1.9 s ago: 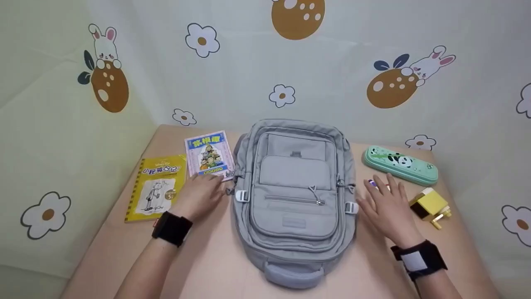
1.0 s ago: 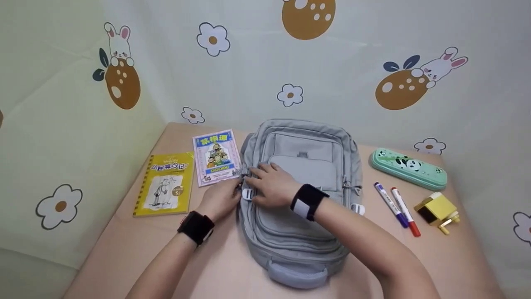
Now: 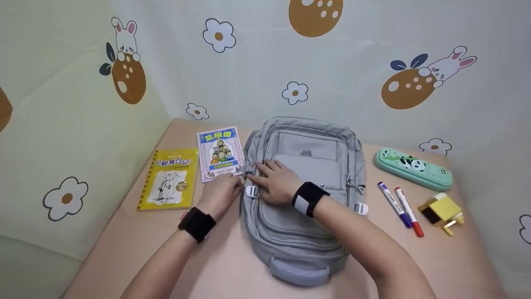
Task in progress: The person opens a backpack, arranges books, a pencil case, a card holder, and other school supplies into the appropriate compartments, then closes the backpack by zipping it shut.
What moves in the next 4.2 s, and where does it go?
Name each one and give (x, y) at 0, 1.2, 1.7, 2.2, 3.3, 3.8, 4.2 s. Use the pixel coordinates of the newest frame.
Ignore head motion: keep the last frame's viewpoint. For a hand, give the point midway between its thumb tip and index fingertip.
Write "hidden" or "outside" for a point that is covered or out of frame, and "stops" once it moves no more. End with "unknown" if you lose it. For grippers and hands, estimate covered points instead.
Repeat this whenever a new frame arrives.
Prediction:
left hand: (240, 188) (237, 205) (237, 201) (240, 202) (236, 219) stops
right hand: (251, 186) (251, 186) (253, 204) (253, 214) (254, 213) (254, 212) (266, 228)

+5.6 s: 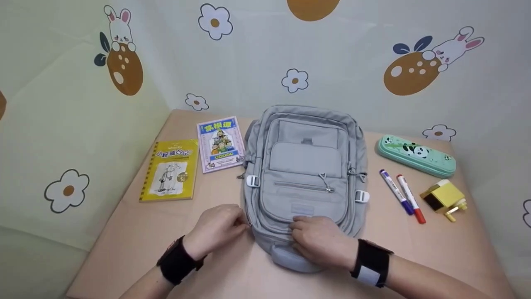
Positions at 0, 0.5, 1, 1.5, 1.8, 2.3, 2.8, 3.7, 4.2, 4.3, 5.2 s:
left hand: (243, 230) (255, 230) (255, 227) (255, 227) (256, 228) (271, 232) (281, 233) (275, 237) (280, 238) (282, 239) (298, 246)
right hand: (290, 243) (292, 236) (301, 237) (332, 239) (334, 238) (332, 237) (333, 238) (349, 230) (347, 228) stops

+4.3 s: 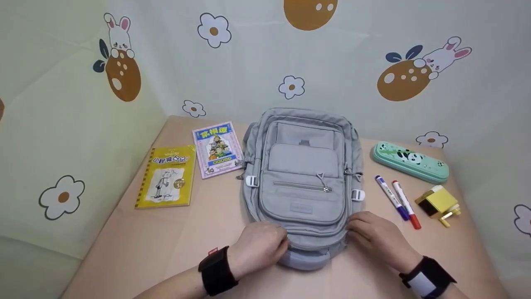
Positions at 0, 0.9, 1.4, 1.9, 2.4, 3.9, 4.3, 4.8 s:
left hand: (280, 245) (296, 252) (268, 233) (261, 233) (260, 233) (259, 233) (271, 237) (296, 243)
right hand: (344, 233) (341, 233) (342, 233) (343, 232) (318, 242) (326, 250) stops

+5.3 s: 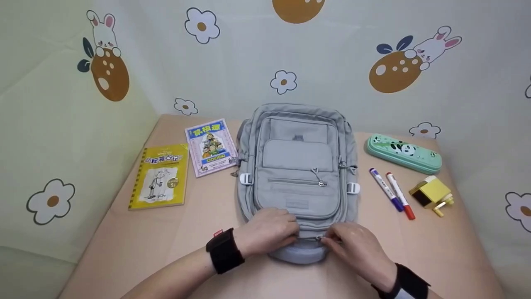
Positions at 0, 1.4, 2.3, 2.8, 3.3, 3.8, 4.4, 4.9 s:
left hand: (292, 241) (312, 241) (315, 240) (314, 240) (327, 234) (336, 226) stops
right hand: (321, 243) (340, 237) (354, 226) (357, 221) (358, 220) (357, 219) (360, 206) (358, 190)

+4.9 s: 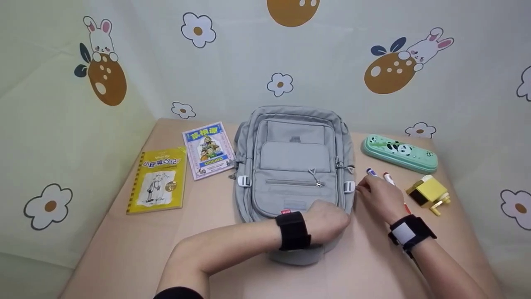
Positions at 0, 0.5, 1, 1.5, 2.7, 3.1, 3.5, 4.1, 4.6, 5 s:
left hand: (332, 227) (333, 229) (334, 231) (330, 235) (265, 234) (261, 218) (256, 200) (257, 161) (255, 148) (256, 143)
right hand: (355, 190) (353, 177) (352, 175) (354, 181) (346, 215) (351, 197) (358, 176) (357, 175) (346, 159) (343, 156)

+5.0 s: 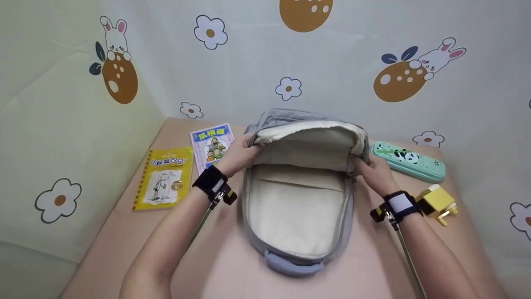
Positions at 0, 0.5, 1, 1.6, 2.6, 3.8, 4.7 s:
left hand: (264, 146) (262, 159) (262, 150) (261, 151) (214, 168) (207, 163) (198, 152)

